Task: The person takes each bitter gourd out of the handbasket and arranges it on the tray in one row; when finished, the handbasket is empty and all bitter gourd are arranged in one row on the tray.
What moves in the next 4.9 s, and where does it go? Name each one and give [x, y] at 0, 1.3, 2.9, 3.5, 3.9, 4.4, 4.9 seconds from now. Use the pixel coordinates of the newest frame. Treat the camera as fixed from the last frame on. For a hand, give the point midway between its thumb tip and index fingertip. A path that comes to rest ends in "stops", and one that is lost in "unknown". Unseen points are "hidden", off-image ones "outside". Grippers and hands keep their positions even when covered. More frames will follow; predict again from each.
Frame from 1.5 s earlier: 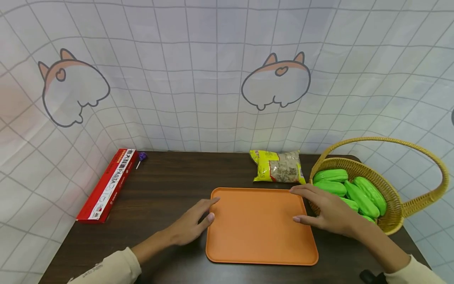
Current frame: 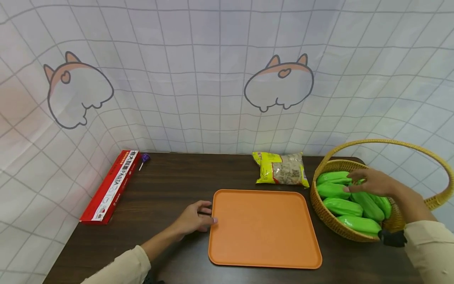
green bitter gourd: [367, 204] [368, 204] hidden [370, 197] [370, 192] [365, 195] [349, 203]

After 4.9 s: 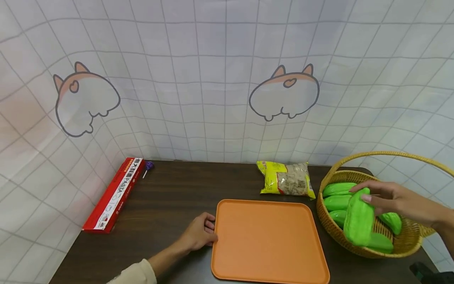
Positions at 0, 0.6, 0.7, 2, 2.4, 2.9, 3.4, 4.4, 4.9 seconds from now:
green bitter gourd: [359, 218] [312, 224] [304, 224] [270, 234] [265, 227] [262, 226] [253, 221] [238, 214] [230, 215]
right hand: [351, 191] [313, 201] [306, 203] [272, 221] [265, 224] [258, 221] [251, 213] [237, 203] [231, 202]

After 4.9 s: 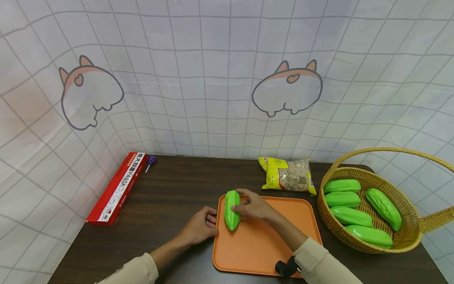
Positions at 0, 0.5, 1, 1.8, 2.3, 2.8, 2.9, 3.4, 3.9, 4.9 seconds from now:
right hand: [233, 196] [231, 197] [229, 196] [233, 192] [250, 189] [279, 185] [286, 184] [317, 185] [345, 181] [363, 182]

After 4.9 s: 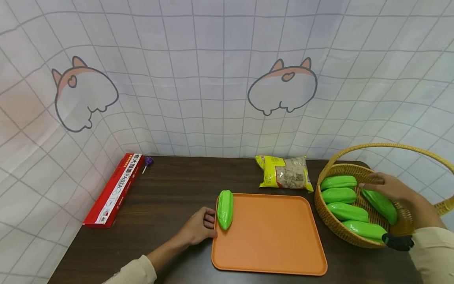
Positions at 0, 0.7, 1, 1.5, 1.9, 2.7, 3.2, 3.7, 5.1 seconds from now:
green bitter gourd: [381, 204] [379, 204] [378, 203] [376, 203] [373, 198] [366, 197] [359, 206] [342, 211] [294, 211]

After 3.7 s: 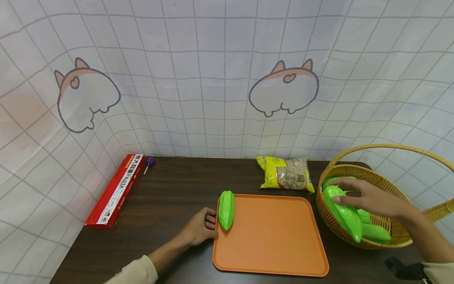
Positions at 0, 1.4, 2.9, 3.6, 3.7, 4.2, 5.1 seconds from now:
green bitter gourd: [344, 213] [295, 212] [270, 213] [257, 214] [256, 214] [248, 214] [242, 210]
right hand: [327, 190] [285, 189] [263, 192] [253, 194] [251, 194] [243, 195] [242, 194]

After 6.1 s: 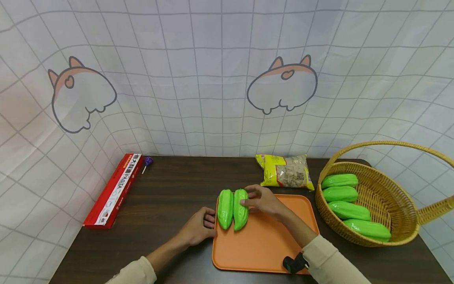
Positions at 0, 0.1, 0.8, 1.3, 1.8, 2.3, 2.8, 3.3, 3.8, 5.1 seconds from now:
right hand: [242, 193] [243, 192] [253, 190] [276, 183] [310, 177] [331, 174] [335, 180] [337, 185] [343, 188] [345, 185]

